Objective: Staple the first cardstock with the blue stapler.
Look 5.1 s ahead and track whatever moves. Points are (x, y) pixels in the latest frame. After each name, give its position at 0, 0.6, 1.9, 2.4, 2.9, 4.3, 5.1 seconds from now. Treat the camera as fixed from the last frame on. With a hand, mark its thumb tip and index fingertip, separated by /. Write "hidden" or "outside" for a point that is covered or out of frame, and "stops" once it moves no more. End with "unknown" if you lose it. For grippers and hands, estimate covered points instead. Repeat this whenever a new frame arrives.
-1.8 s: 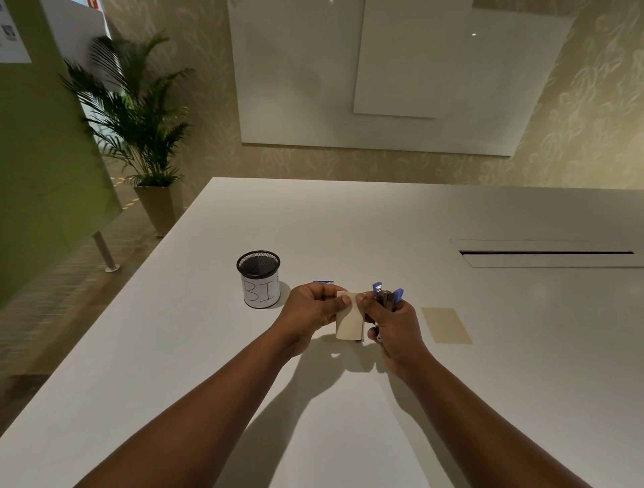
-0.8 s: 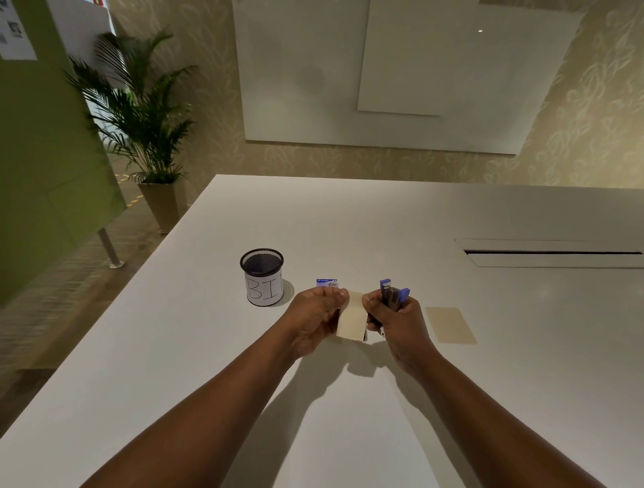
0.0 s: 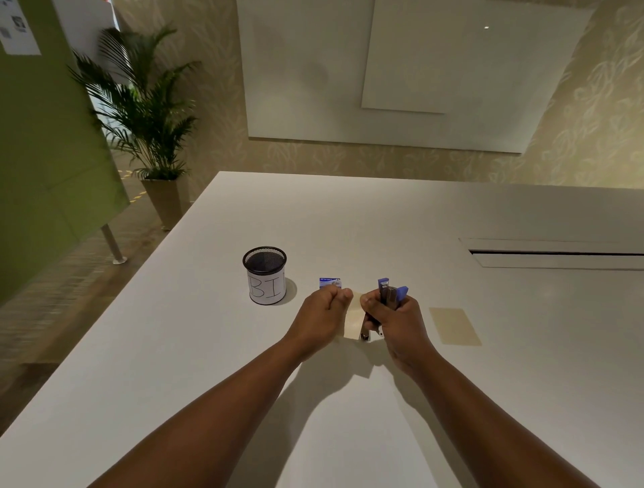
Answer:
beige cardstock piece: (354, 317) (353, 312) (354, 313) (352, 315) (352, 319) (343, 280) (347, 293)
blue stapler: (390, 296) (394, 295) (398, 300) (391, 299) (397, 299) (367, 322) (354, 323)
left hand: (347, 287)/(341, 309) (345, 300)/(336, 322) (344, 294)/(348, 301) (340, 288)/(343, 304) (352, 294)/(330, 319) (327, 285)/(324, 274) (331, 296)/(330, 288)
right hand: (364, 300)/(364, 309) (367, 296)/(367, 307) (366, 303)/(365, 311) (361, 304)/(363, 313) (367, 300)/(368, 311) (355, 296)/(349, 303) (341, 296)/(339, 293)

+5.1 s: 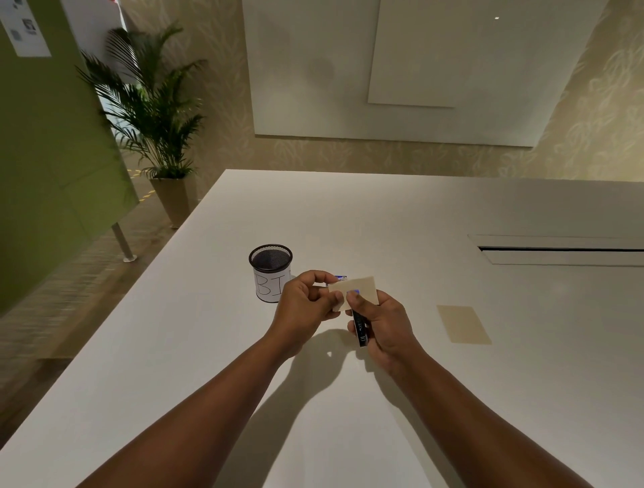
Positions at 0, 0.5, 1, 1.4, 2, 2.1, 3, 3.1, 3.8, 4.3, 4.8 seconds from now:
beige cardstock piece: (353, 291) (348, 283) (345, 284) (343, 286) (343, 282) (345, 279) (352, 258) (351, 256) (352, 260) (351, 256) (350, 249)
blue stapler: (360, 322) (360, 322) (403, 301) (397, 307) (401, 325) stops
left hand: (337, 294)/(336, 285) (332, 287)/(329, 278) (330, 288)/(326, 280) (327, 290)/(325, 282) (327, 284)/(324, 276) (330, 281)/(326, 271) (332, 260)/(331, 238) (328, 255)/(334, 237) (337, 258)/(344, 258) (335, 257)/(344, 256) (333, 252)/(343, 246)
right hand: (347, 294)/(345, 291) (348, 297)/(347, 301) (394, 302)/(404, 307) (393, 304)/(412, 315) (394, 294)/(402, 288) (382, 291)/(387, 261) (372, 250)/(368, 247) (373, 248)/(366, 246) (374, 255)/(364, 254) (375, 252)/(366, 250) (371, 247)/(369, 248)

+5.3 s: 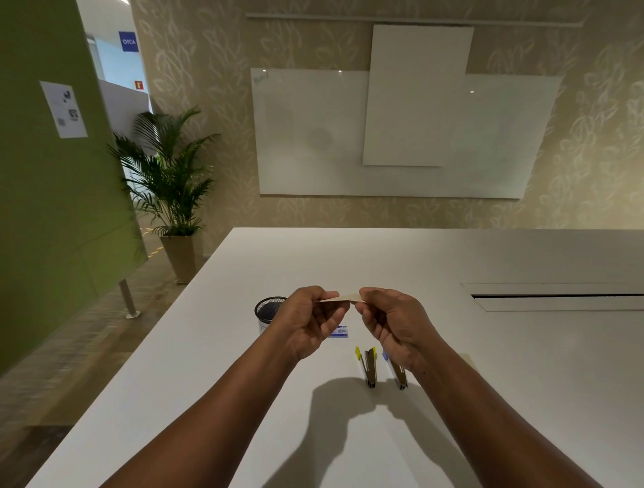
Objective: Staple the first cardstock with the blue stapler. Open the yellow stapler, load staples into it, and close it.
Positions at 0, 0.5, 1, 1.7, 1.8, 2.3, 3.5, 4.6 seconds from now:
beige cardstock piece: (345, 299) (348, 300) (350, 306) (346, 308) (344, 309) (337, 312) hidden hidden
left hand: (333, 302)/(339, 300) (330, 301)/(339, 290) (344, 298)/(338, 296) (338, 309)/(333, 298) (338, 315)/(331, 298) (326, 334)/(318, 320) (317, 359)/(314, 358) (337, 357)/(344, 355)
right hand: (363, 295)/(360, 297) (367, 299)/(362, 284) (361, 306)/(356, 290) (359, 309)/(356, 289) (360, 310)/(360, 289) (355, 318)/(353, 309) (297, 307)/(290, 311) (369, 375)/(364, 374)

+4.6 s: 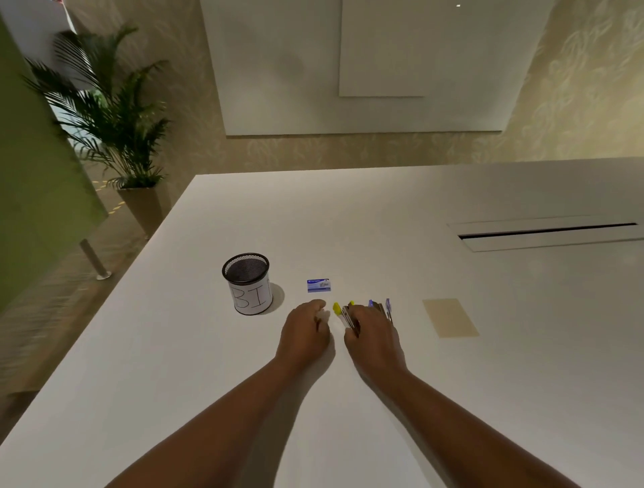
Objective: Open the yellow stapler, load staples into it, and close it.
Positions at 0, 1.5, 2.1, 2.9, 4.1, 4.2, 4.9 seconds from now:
yellow stapler: (345, 315) (337, 333) (329, 329) (336, 343) (340, 357) (340, 358) (338, 352)
left hand: (320, 315)/(327, 312) (310, 307)/(320, 308) (313, 305)/(309, 292) (330, 314)/(326, 323) (326, 328)/(336, 324) (328, 327)/(334, 326) (321, 311)/(322, 294)
right hand: (356, 330)/(351, 330) (357, 315)/(360, 316) (346, 344)/(344, 330) (332, 350)/(330, 314) (330, 347)/(331, 327) (330, 345)/(331, 326) (340, 295)/(340, 283)

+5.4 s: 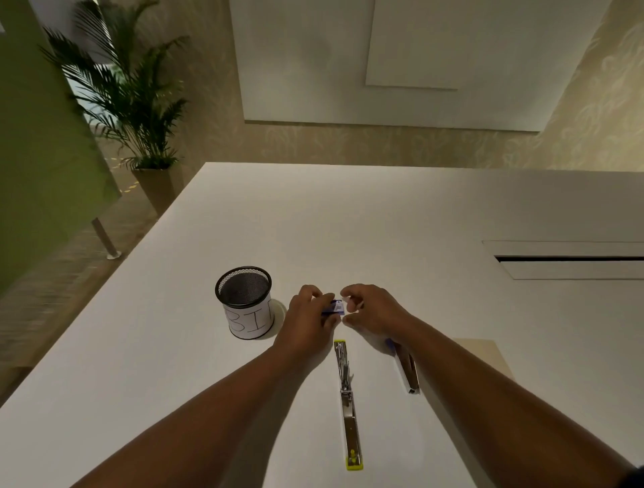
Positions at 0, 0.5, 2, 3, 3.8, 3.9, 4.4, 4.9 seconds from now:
left hand: (334, 315)/(338, 306) (331, 312)/(334, 312) (329, 314)/(333, 314) (328, 313)/(336, 311) (330, 313)/(339, 308) (330, 313)/(338, 308) (329, 315)/(336, 306) (326, 329)/(335, 320)
right hand: (345, 319)/(343, 296) (345, 316)/(341, 307) (350, 321)/(360, 323) (352, 309)/(349, 307) (345, 309)/(343, 306) (344, 308)/(343, 306) (343, 327)/(350, 327) (342, 332)/(342, 332)

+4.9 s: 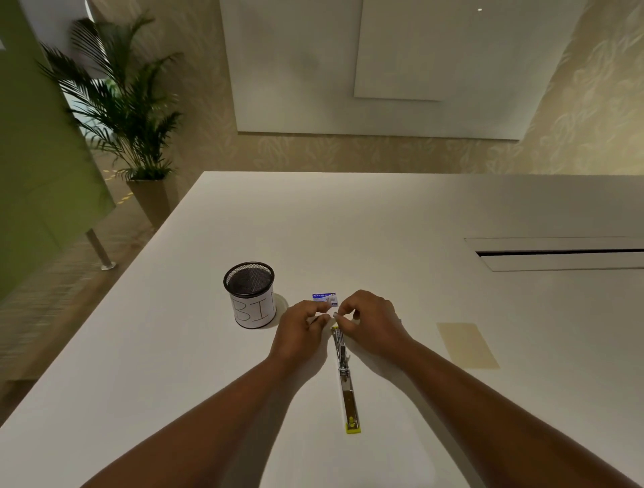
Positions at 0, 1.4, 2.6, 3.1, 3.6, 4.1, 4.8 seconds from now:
left hand: (324, 316)/(332, 307) (333, 334)/(335, 339) stops
right hand: (338, 318)/(339, 318) (340, 363)/(341, 348) stops

